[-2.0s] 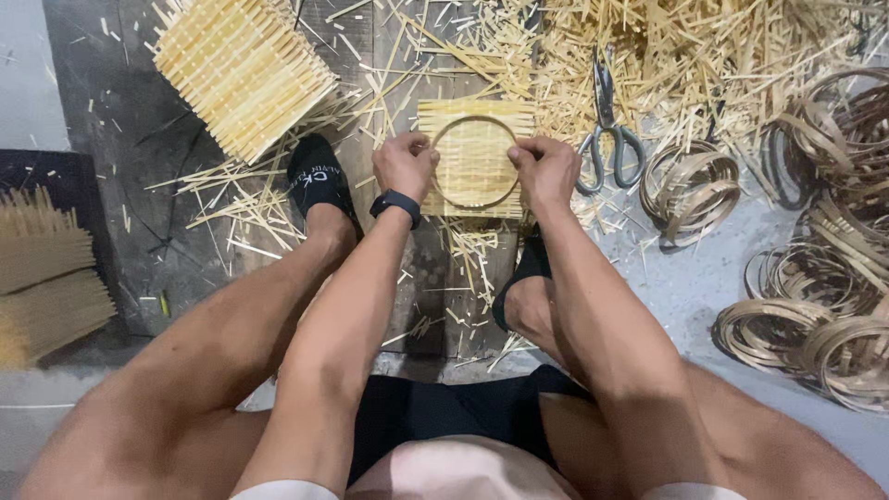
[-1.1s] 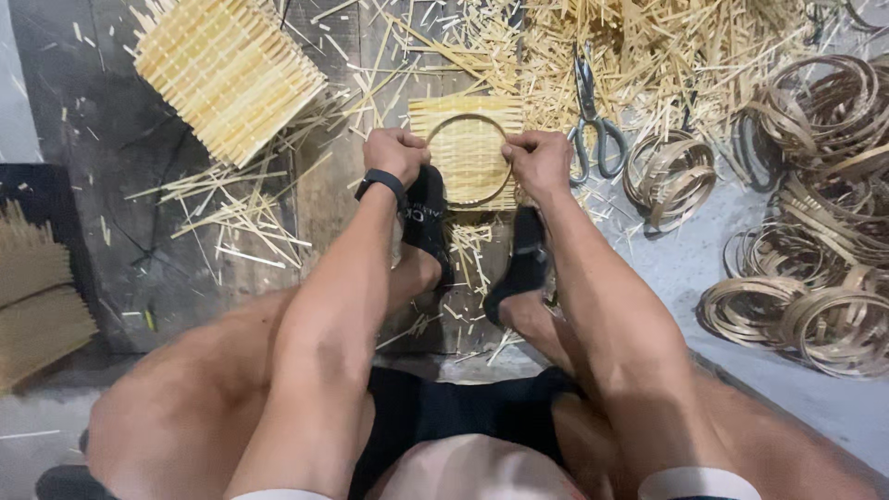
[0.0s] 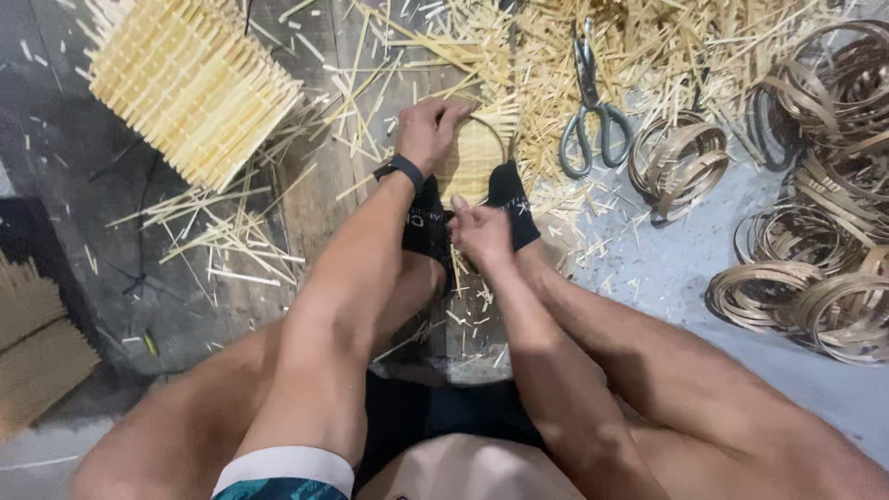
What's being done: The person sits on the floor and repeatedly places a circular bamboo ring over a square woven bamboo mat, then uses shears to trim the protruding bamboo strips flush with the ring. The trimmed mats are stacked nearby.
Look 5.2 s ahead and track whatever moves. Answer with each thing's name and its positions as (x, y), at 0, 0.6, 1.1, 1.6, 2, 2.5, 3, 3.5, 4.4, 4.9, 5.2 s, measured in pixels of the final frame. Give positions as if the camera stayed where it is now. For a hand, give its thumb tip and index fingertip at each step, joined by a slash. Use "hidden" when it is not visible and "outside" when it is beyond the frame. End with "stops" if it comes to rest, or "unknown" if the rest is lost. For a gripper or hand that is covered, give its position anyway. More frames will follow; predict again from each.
woven bamboo mat: (474, 153) (461, 168) hidden hidden hidden hidden hidden hidden hidden hidden hidden
large metal shears: (590, 106) (590, 106) (590, 106) (589, 136) (543, 151) (544, 148) (546, 146) (533, 141) (530, 138) (537, 139) (530, 135)
round wooden mold with block base: hidden hidden (445, 145) (459, 141) (468, 153) (467, 154) (466, 159) (462, 149) (460, 143) (462, 147) (470, 153)
left hand: (466, 101)/(461, 103) (481, 140)/(467, 108) (445, 184)/(437, 160) (483, 180)/(482, 134) (491, 174)/(459, 120) (469, 180)/(465, 120) (466, 185)/(477, 135) (485, 182)/(493, 145) (474, 181)/(469, 130) (456, 187)/(476, 135) (463, 180)/(491, 149)
right hand: (462, 195)/(461, 213) (557, 100)/(561, 103) (581, 156)/(599, 141) (567, 176)/(575, 160) (542, 180)/(572, 158) (558, 168)/(576, 155) (553, 168)/(574, 151) (544, 169)/(568, 144) (549, 163)/(571, 146) (550, 159)/(568, 144) (543, 159)/(567, 137)

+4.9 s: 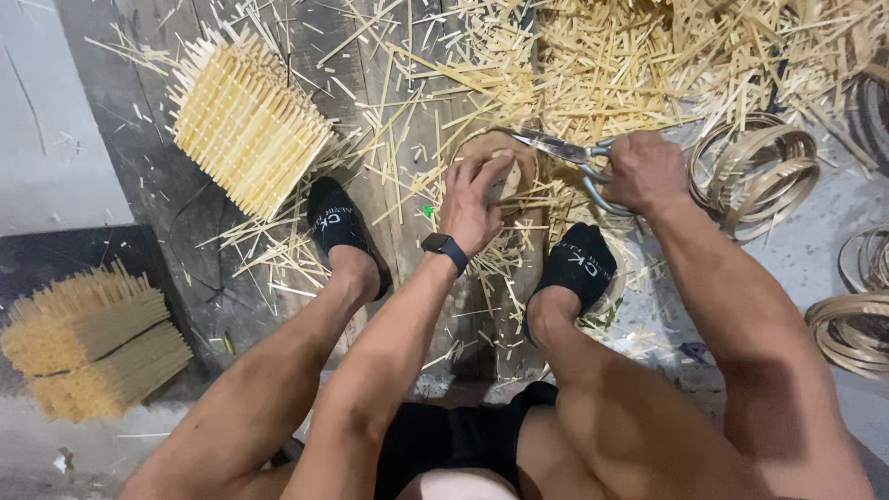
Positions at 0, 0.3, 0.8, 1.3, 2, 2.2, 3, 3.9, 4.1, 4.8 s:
large metal shears: (576, 156) (567, 152) (577, 156) (645, 118) stops
round wooden mold with block base: (497, 167) (507, 172) (506, 175) (506, 194) (513, 187) (512, 185) (523, 196) (530, 183) (513, 176) (492, 171)
left hand: (490, 209)/(507, 156) (497, 202)/(525, 169) (499, 218)/(522, 197) (491, 157)/(471, 138) (478, 171)/(479, 173) (482, 207)/(485, 209) (519, 178)/(512, 164) (466, 162)/(472, 169) (491, 165)/(484, 154) (292, 166)/(248, 120)
right hand: (600, 173)/(621, 156) (591, 174)/(620, 149) (604, 177)/(623, 164) (586, 178)/(602, 168) (547, 200)/(550, 207) (543, 206)/(549, 213) (512, 214)/(531, 191) (547, 192)/(541, 176) (550, 158)/(534, 166) (519, 171)/(517, 180)

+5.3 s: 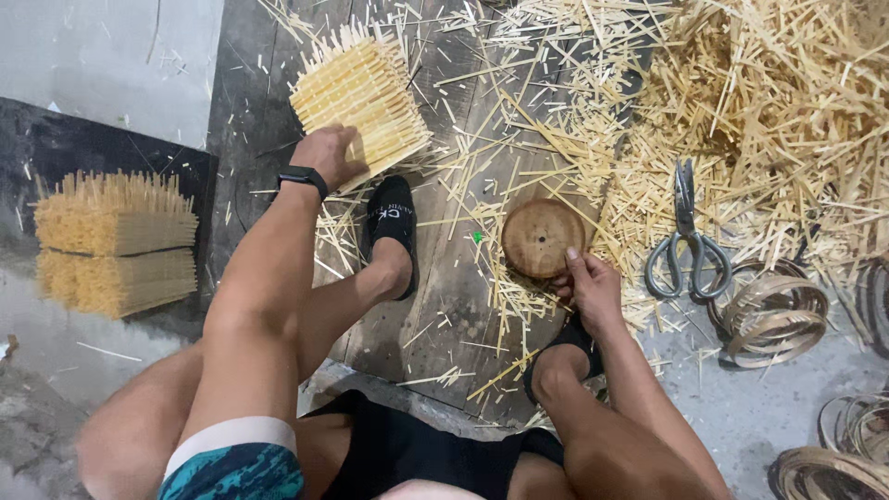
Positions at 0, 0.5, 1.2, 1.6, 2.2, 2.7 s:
woven bamboo mat: (360, 111) (312, 26) (550, 250) (556, 264) (569, 278) (569, 278)
thin bamboo ring: hidden hidden hidden hidden (775, 360) (771, 378)
left hand: (362, 169)/(351, 137) (315, 66)/(315, 47) (508, 242)/(499, 234) (495, 249)/(486, 240) (471, 215)/(444, 186) (607, 219)/(600, 193)
right hand: (571, 253)/(561, 270) (601, 248)/(598, 246) (575, 263)/(585, 267) (608, 281)/(625, 274) (791, 351)/(806, 343) (778, 325)/(783, 318)

